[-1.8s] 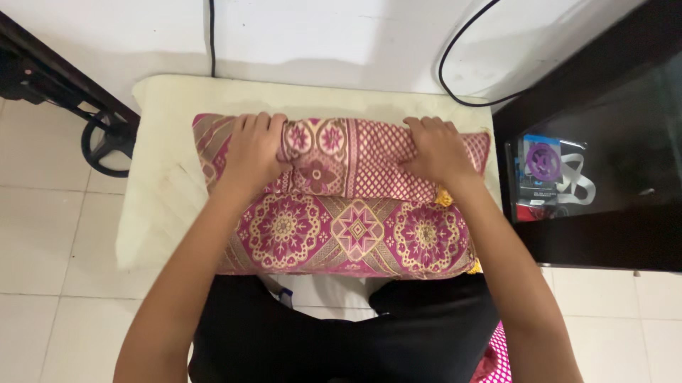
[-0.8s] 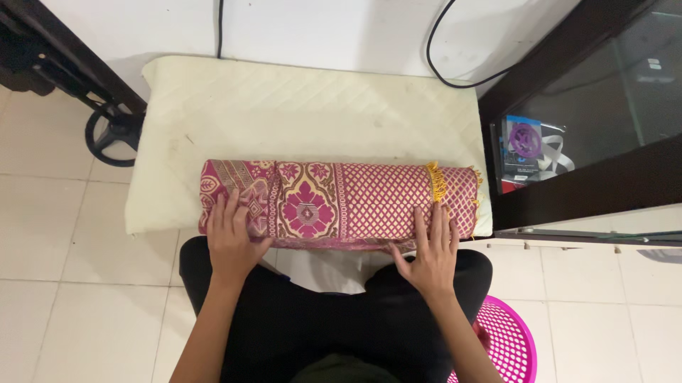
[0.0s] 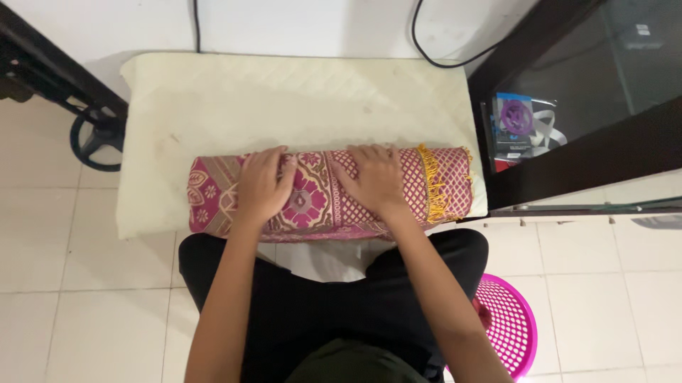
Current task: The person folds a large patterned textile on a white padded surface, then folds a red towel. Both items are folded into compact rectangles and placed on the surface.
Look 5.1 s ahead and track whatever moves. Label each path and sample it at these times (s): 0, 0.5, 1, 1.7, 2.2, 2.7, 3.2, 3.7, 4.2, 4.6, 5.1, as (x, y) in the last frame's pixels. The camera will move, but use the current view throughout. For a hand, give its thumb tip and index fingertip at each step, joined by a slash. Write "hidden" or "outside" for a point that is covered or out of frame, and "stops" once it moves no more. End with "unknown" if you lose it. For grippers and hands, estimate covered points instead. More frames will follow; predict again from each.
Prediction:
magenta patterned textile with yellow fringe: (330, 193) (328, 195) (329, 194) (330, 220) (335, 194) (331, 97) (317, 116) (320, 119) (312, 121) (313, 131) (317, 129)
left hand: (295, 157)/(287, 149) (251, 177)/(235, 156) (231, 182)/(188, 172) (229, 228)/(211, 201) (123, 195)/(75, 146) (232, 27)/outside (216, 64)/(194, 50) (214, 150)/(196, 154) (198, 180)/(193, 172) (215, 201)/(217, 185) (279, 188)/(273, 181)
right hand: (336, 165)/(352, 149) (410, 171)/(420, 157) (419, 169)/(454, 156) (439, 215)/(442, 204) (580, 193)/(567, 148) (457, 64)/(458, 59) (424, 63)/(427, 58) (416, 150)/(454, 138) (426, 160)/(427, 153) (414, 178)/(410, 173) (393, 179)/(387, 177)

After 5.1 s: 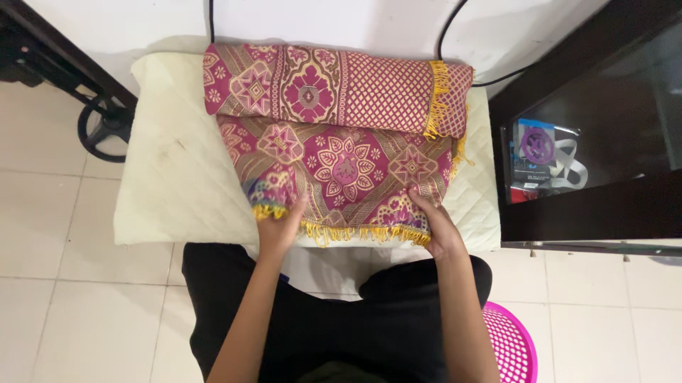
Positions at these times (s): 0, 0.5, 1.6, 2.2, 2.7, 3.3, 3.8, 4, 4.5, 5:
magenta patterned textile with yellow fringe: (339, 138) (335, 135) (331, 142) (336, 150) (345, 133) (345, 109) (344, 104) stops
left hand: (297, 194)/(290, 187) (275, 181)/(278, 169) (312, 202)/(306, 188) (303, 208)/(301, 195) (296, 158)/(292, 153) (266, 86)/(255, 70) (226, 49)/(214, 31) (316, 105)/(321, 85) (331, 144)/(332, 82) (324, 143)/(332, 80)
right hand: (413, 192)/(404, 190) (395, 193)/(398, 180) (391, 201)/(381, 199) (405, 211)/(399, 204) (435, 165)/(434, 155) (436, 93)/(432, 81) (416, 91)/(425, 65) (390, 97)/(391, 73) (428, 99)/(433, 74) (384, 190)/(401, 184)

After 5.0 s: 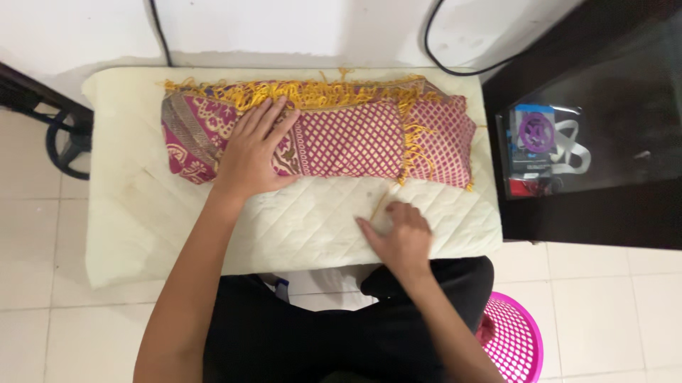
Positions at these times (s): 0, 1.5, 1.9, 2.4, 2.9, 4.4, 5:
magenta patterned textile with yellow fringe: (318, 132) (318, 139) (326, 121) (298, 158) (289, 99) (272, 109) (272, 109)
left hand: (298, 176)/(297, 110) (275, 172)/(262, 122) (263, 141)/(263, 94) (225, 166)/(227, 138) (224, 88)/(197, 70) (326, 293)/(320, 271) (336, 289)/(337, 281)
right hand: (367, 220)/(385, 212) (377, 179)/(378, 134) (398, 143)/(386, 100) (395, 148)/(390, 138) (363, 77)/(362, 55) (374, 300)/(381, 277) (450, 330)/(448, 318)

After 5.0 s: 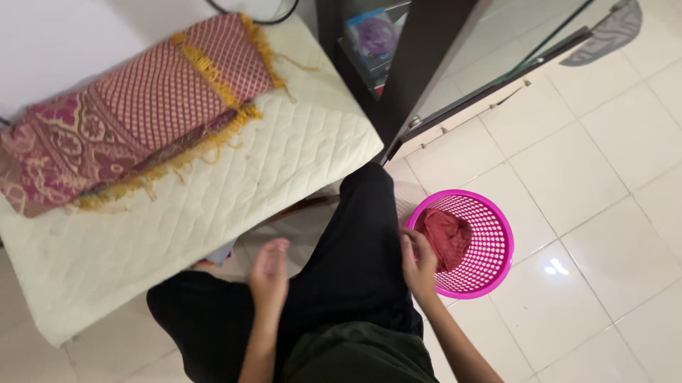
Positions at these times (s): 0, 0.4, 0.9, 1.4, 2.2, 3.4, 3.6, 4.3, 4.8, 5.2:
magenta patterned textile with yellow fringe: (139, 115) (139, 115) (139, 115) (124, 116) (12, 235) (17, 297) stops
red towel: (444, 237) (444, 237) (444, 237) (444, 237) (444, 237) (444, 237) (444, 237) (444, 237) (444, 237) (486, 276)
left hand: (282, 246)/(284, 241) (135, 231)/(166, 212) (101, 190)/(126, 183) (89, 156)/(96, 166) (83, 326)/(84, 312) (225, 283)/(229, 280) (268, 268)/(272, 263) (474, 256)/(472, 255) (452, 264)/(452, 261) (439, 276)/(438, 275)
right hand: (403, 236)/(400, 228) (280, 175)/(270, 165) (246, 120)/(241, 136) (210, 102)/(213, 105) (89, 183)/(92, 181) (241, 219)/(236, 208) (335, 236)/(330, 223) (504, 286)/(497, 280) (482, 272)/(484, 281) (522, 272)/(497, 256)

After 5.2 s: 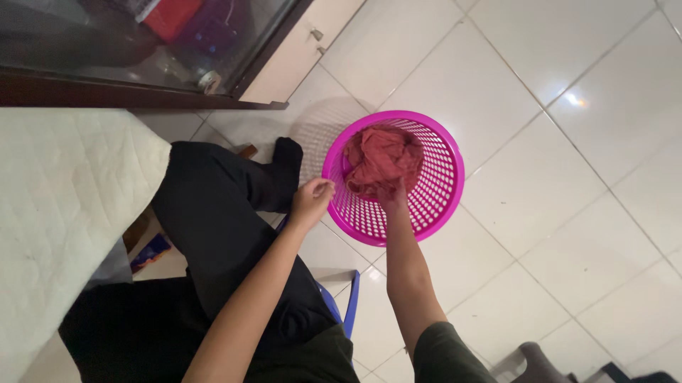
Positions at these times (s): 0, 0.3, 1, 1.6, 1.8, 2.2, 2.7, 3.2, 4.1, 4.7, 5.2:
red towel: (383, 162) (372, 158) (301, 204) outside outside outside outside outside outside outside outside
left hand: (330, 186)/(332, 183) (323, 184)/(323, 183) (277, 227)/(252, 180) (10, 378)/outside outside (23, 325)/(12, 323) (219, 229)/(205, 209) (179, 264)/(202, 242) (115, 306)/(132, 286) (42, 369)/(32, 339) (53, 336)/(65, 309)
right hand: (406, 153)/(379, 145) (392, 155)/(376, 149) (318, 260)/(311, 204) outside outside (101, 199)/(103, 180) (205, 215)/(214, 171) (162, 281)/(157, 257) (102, 259)/(107, 264) (139, 232)/(146, 217) (90, 328)/(89, 289)

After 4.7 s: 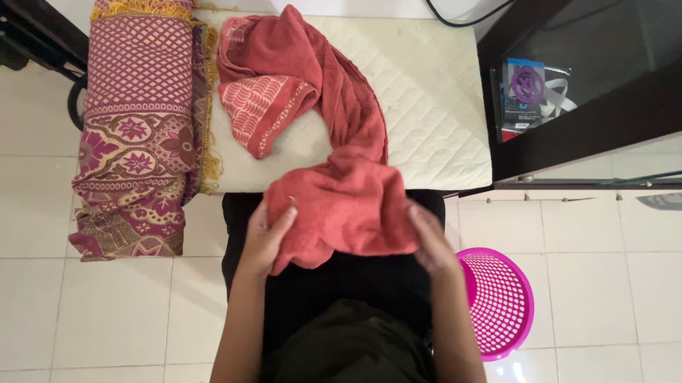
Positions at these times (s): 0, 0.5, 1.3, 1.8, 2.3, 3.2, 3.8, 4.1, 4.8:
left hand: (294, 209)/(291, 186) (303, 198)/(311, 190) (287, 222)/(275, 195) (288, 211)/(266, 186) (354, 221)/(349, 205) (224, 210)/(236, 195) (213, 218)/(215, 209) (211, 219)/(213, 206) (201, 234)/(224, 225)
right hand: (412, 208)/(399, 200) (356, 223)/(355, 201) (412, 163)/(398, 149) (413, 173)/(398, 159) (388, 189)/(372, 177) (385, 200)/(373, 187) (387, 203)/(376, 191) stops

